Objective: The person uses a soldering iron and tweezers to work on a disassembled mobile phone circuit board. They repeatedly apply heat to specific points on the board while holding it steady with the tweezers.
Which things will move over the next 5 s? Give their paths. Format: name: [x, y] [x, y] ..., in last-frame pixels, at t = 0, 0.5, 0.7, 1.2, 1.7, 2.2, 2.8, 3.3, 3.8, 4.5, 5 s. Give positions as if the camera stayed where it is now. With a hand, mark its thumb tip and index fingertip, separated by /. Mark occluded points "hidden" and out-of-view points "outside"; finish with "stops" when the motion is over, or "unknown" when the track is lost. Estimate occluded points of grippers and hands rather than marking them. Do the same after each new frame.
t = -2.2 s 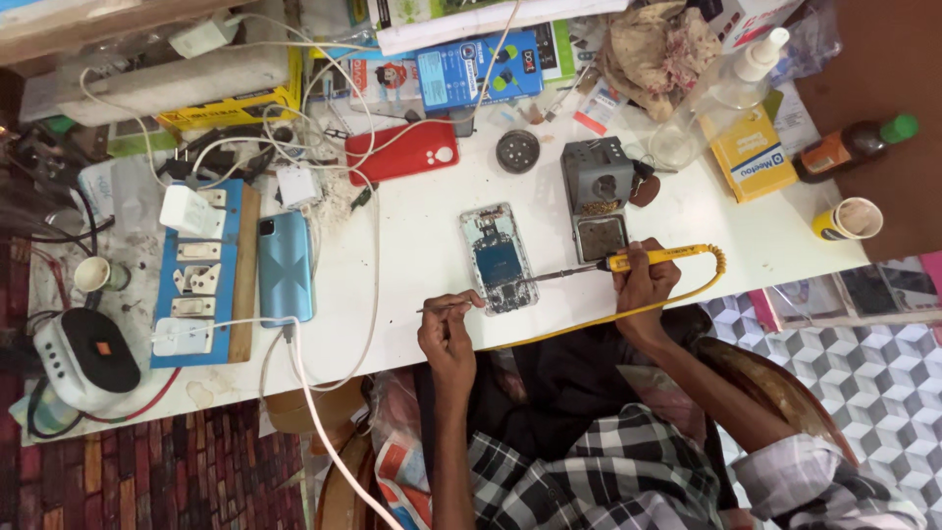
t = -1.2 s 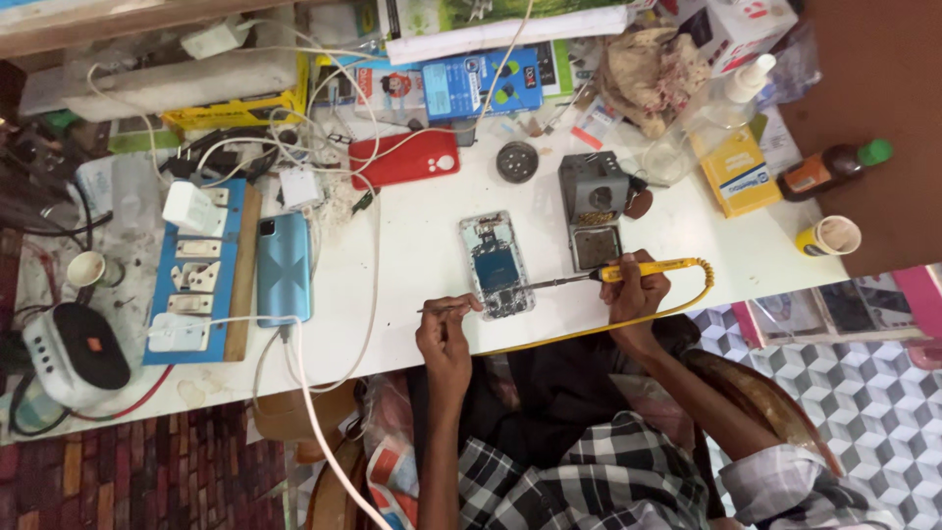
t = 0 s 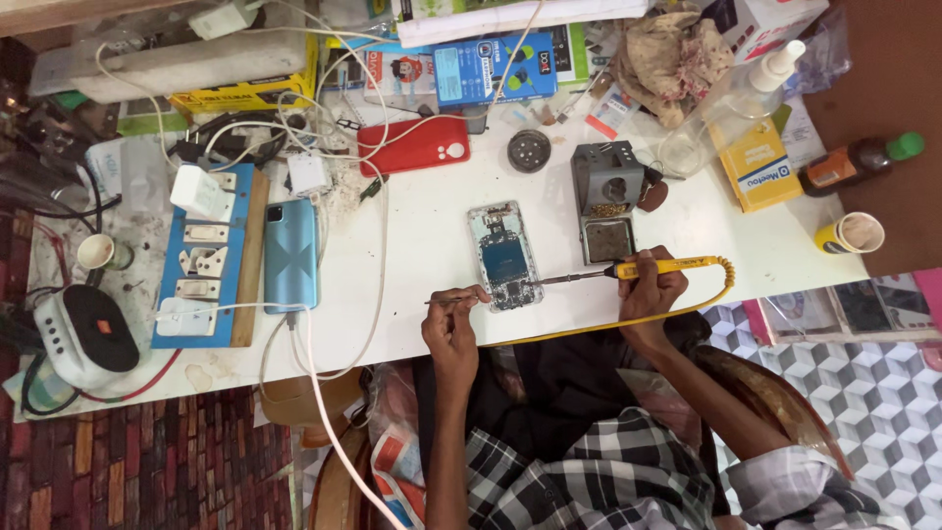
metal tweezers: [456, 299] [453, 299] [451, 295] [448, 279] [445, 242] [464, 222] [469, 225] [455, 256] [448, 264] [452, 268] [455, 271]
left hand: [463, 297]/[469, 293] [462, 297]/[468, 291] [461, 296]/[466, 289] [453, 281]/[461, 277] [456, 249]/[467, 250] [475, 232]/[487, 233] [478, 234]/[490, 233] [466, 261]/[478, 260] [458, 265]/[465, 262] stops

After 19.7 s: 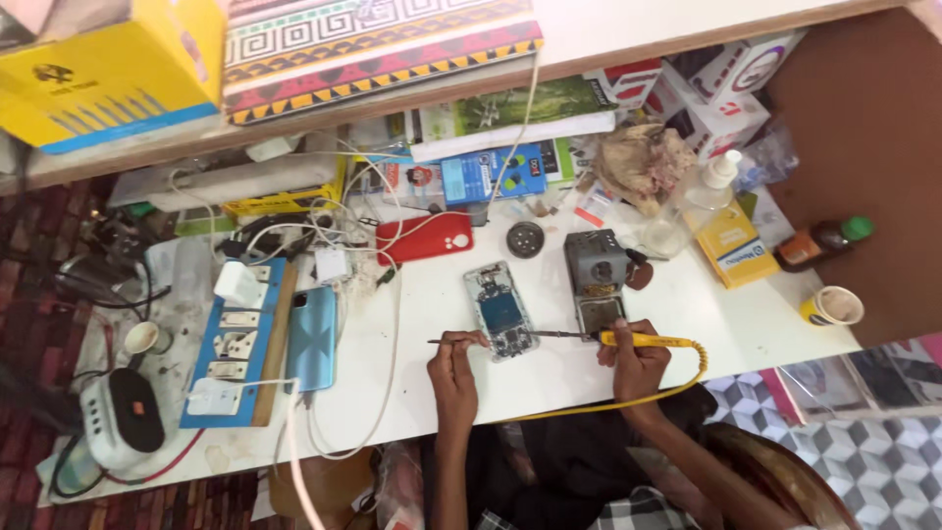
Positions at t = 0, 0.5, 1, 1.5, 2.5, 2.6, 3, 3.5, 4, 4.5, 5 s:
metal tweezers: [455, 342] [454, 340] [454, 341] [454, 340] [448, 338] [449, 338] [446, 338] [448, 338] [448, 340] [443, 318] [441, 302]
left hand: [459, 338]/[476, 338] [458, 339]/[474, 341] [460, 340]/[475, 341] [458, 339]/[474, 340] [456, 338]/[471, 340] [455, 337]/[471, 341] [453, 336]/[467, 341] [455, 338]/[470, 341] [456, 338]/[468, 342] [450, 288]/[438, 285] [484, 321]/[419, 299]

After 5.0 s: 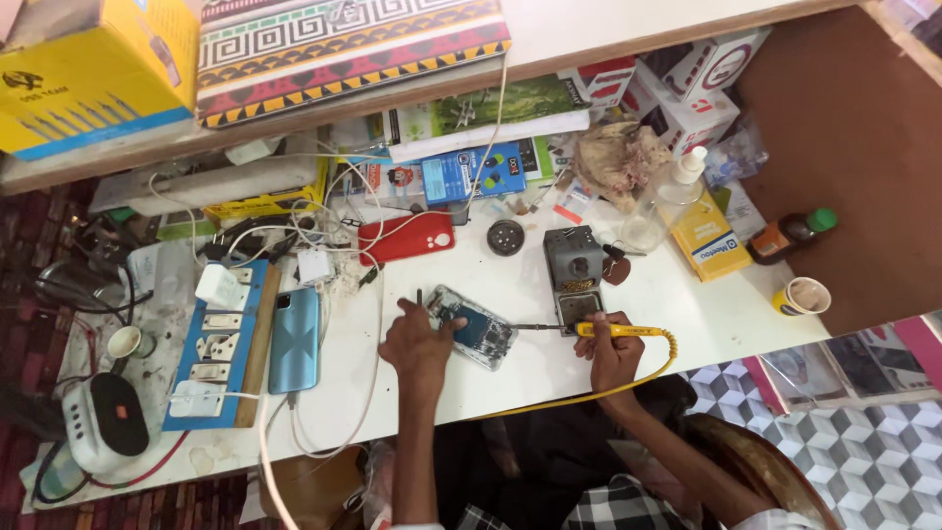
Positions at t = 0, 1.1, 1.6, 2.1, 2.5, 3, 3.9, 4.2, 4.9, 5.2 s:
metal tweezers: [419, 303] [413, 340] [426, 330] [381, 343] [449, 361] [440, 360] [445, 328] [442, 321] [420, 340] [426, 334]
left hand: [463, 320]/[398, 301] [392, 322]/[415, 324] [413, 312]/[434, 317] [355, 333]/[382, 330] [461, 367]/[448, 378] [456, 351]/[448, 362] [435, 314]/[453, 311] [440, 309]/[453, 308] [411, 332]/[429, 329] [413, 321]/[433, 323]

